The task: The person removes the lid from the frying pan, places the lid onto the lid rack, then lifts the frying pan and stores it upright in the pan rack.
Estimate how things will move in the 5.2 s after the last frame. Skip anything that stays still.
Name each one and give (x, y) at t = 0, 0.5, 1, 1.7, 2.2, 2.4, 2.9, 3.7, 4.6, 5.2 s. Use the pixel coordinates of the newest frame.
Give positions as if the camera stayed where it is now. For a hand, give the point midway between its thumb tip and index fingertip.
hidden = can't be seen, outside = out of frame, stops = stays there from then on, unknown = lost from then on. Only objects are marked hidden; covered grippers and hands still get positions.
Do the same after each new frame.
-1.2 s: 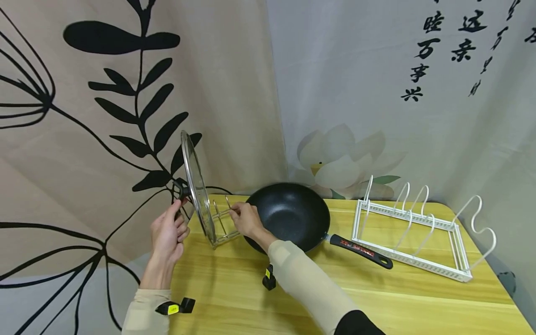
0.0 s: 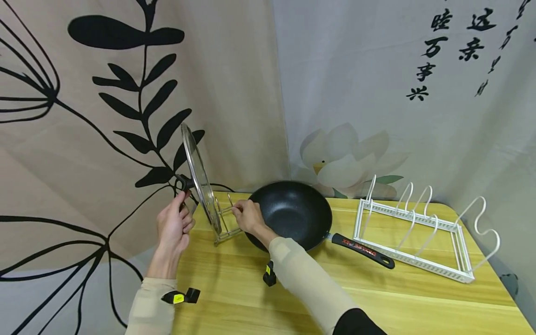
glass lid with black handle: (200, 180) (202, 179) (203, 180) (206, 186) (207, 188) (207, 189) (207, 191) (206, 193) (205, 195) (207, 197)
left hand: (183, 193) (183, 192) (185, 193) (188, 196) (190, 198) (190, 199) (190, 201) (190, 202) (190, 204) (192, 207)

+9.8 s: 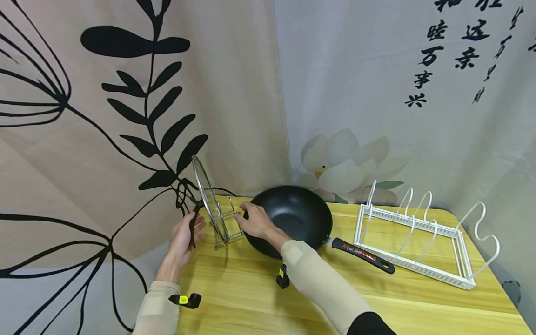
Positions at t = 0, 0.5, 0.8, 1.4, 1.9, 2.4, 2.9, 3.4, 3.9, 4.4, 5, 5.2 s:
left hand: (193, 213) (190, 214) (183, 210) (182, 209) (179, 208) (174, 206) (177, 202) (184, 199) (190, 198) (205, 199) (229, 205) (239, 209)
right hand: (232, 210) (233, 211) (233, 212) (235, 215) (237, 217) (238, 219) (241, 220) (246, 223) (251, 227) (257, 229) (269, 232) (273, 234)

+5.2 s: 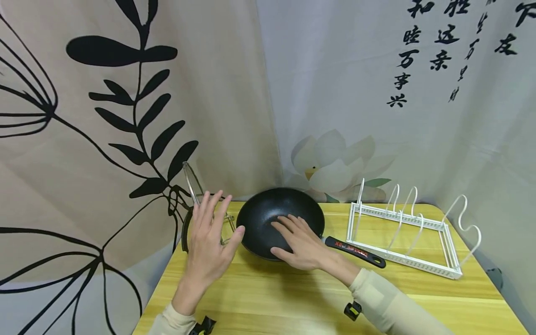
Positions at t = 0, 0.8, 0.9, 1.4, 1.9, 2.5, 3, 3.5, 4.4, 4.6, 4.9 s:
left hand: (232, 211) (259, 224) (261, 225) (268, 231) (265, 234) (261, 237) (256, 239) (253, 241) (251, 244) stops
right hand: (267, 236) (285, 236) (288, 236) (303, 236) (318, 237) (330, 236) (333, 237) (334, 243) (335, 247) (336, 247) (337, 251)

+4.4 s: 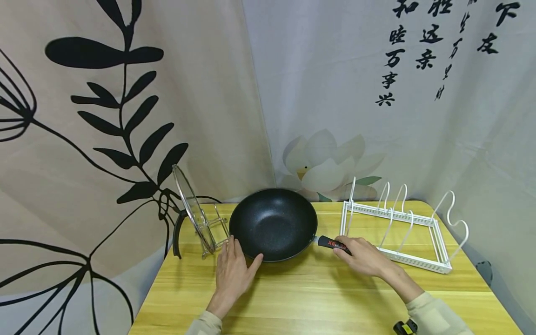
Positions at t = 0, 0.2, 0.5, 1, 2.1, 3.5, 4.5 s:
right hand: (328, 247) (329, 246) (330, 250) (331, 254) (331, 257) (330, 263) (330, 268)

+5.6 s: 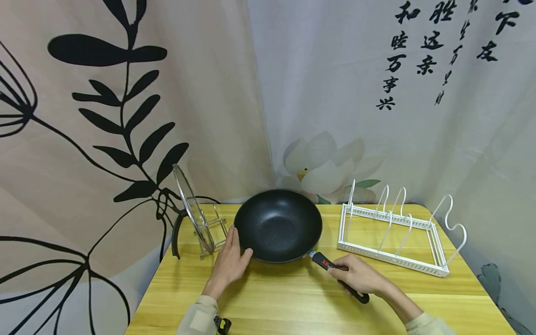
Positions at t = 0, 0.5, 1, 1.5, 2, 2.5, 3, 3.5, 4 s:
left hand: (237, 238) (237, 236) (237, 234) (237, 234) (237, 232) (240, 232) (246, 241) (246, 247) (247, 248)
right hand: (326, 276) (324, 279) (321, 280) (320, 283) (319, 285) (318, 285) (318, 286) (316, 287) (314, 289)

